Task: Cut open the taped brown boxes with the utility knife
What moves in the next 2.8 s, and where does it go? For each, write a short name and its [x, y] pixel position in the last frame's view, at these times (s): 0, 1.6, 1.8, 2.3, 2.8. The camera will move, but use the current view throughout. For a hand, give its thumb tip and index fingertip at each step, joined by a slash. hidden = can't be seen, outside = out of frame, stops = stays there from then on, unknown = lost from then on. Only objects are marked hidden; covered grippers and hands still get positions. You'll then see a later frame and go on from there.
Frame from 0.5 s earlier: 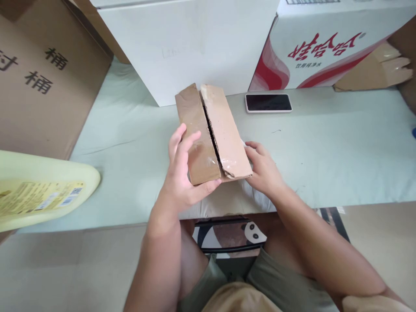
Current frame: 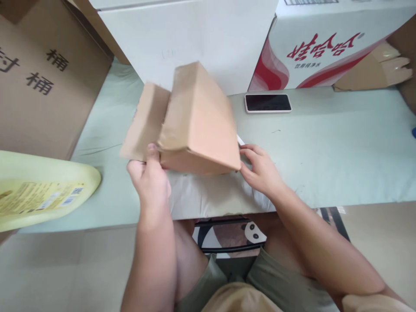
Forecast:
small taped brown box: [192, 121] [209, 125] [212, 130] [211, 171] [204, 153]
left hand: [155, 142]/[154, 143] [161, 143]/[169, 151] [176, 152]/[178, 158] unknown
right hand: [238, 161]/[233, 156] [246, 151]/[255, 144] [274, 140]/[265, 154] [284, 140]/[276, 155] [289, 132]/[272, 146]

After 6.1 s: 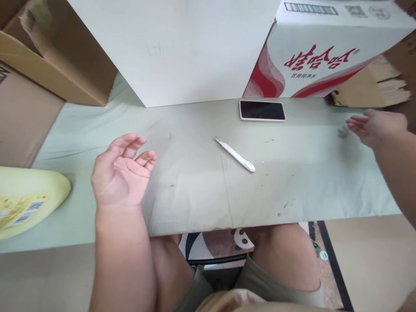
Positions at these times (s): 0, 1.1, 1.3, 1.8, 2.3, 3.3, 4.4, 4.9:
small taped brown box with torn flaps: [58, 54] [58, 54] [53, 47] [151, 129] [196, 163] [202, 172] stops
left hand: [121, 143]/[131, 138] outside/[40, 189] outside/[30, 188] outside/[11, 185] [21, 185]/[131, 157] [152, 155]/[154, 144] [147, 155]/[152, 144] [145, 156]/[148, 142]
right hand: [359, 118]/[363, 113] [41, 79]/[20, 72] [46, 74]/[46, 81] [174, 148]/[189, 153] [243, 178]/[265, 153] [255, 191]/[248, 177] [251, 187]/[248, 175] [255, 189]/[250, 174]

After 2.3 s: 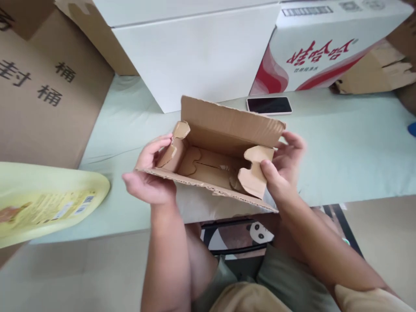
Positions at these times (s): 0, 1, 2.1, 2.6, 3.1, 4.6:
small taped brown box with torn flaps: [213, 156] [218, 164] stops
left hand: [109, 166]/[170, 147] [181, 148]/[182, 138] [179, 147]/[181, 138] [177, 148]/[178, 137] [179, 151]/[183, 139] [177, 151]/[183, 140]
right hand: [259, 161]/[276, 138] [271, 171]/[263, 161] [267, 167]/[262, 159] [271, 168]/[264, 158] [267, 168]/[264, 159] [276, 165]/[262, 152]

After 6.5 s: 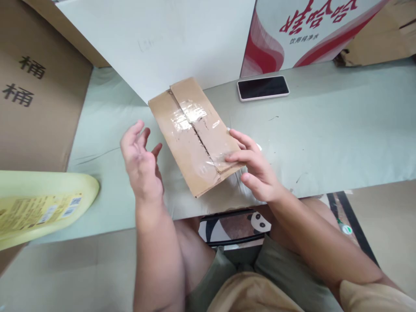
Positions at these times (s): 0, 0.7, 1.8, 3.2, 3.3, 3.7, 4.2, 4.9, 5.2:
white utility knife: [259, 147] [244, 140] [260, 172] [285, 141] [288, 139] [241, 123] [239, 126] [237, 130] [236, 131]
small taped brown box with torn flaps: [197, 136] [197, 135] [200, 131] [201, 131] [201, 132] [201, 132] [204, 129] [203, 125] [195, 120]
left hand: [150, 151]/[139, 123] [187, 159]/[183, 136] [195, 151]/[187, 131] [194, 154]/[185, 132] [194, 154]/[185, 132] [194, 153]/[185, 132] [199, 165]/[185, 132] [215, 183]/[183, 134] [191, 160]/[158, 136]
right hand: [239, 178]/[223, 162] [249, 148]/[246, 140] [325, 232]/[287, 209] unknown

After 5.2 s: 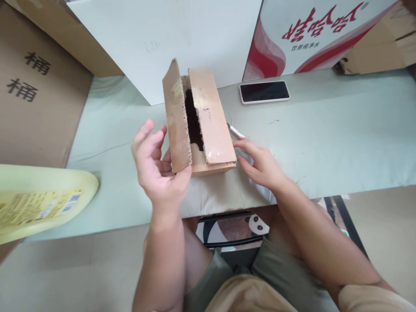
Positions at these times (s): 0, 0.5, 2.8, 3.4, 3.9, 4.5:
small taped brown box with torn flaps: [198, 121] [199, 118] [193, 142] [182, 140] [183, 121] outside
left hand: [194, 160]/[162, 135] [167, 144]/[145, 136] [124, 145]/[135, 146] [92, 147]/[122, 135] [132, 139]/[131, 140] [96, 147]/[121, 147]
right hand: [240, 158]/[229, 148] [237, 158]/[228, 151] [264, 139]/[264, 152] [259, 135]/[253, 128] [244, 154]/[244, 160] outside

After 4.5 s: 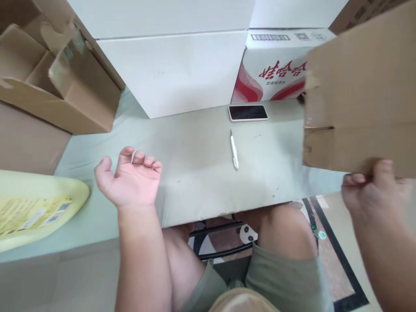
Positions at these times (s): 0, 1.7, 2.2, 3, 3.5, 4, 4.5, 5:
small taped brown box with torn flaps: [364, 100] [318, 90] stops
small brown box with open flaps: [62, 82] [62, 82] [62, 82] [62, 82] [62, 82] [80, 99] [196, 179] [203, 168]
left hand: [109, 153]/[128, 154] [109, 149]/[132, 152] [101, 152]/[127, 155] [72, 164]/[106, 165] [19, 187]/[85, 176] [28, 188]/[72, 185] [76, 165]/[97, 149] [156, 152]/[149, 147]

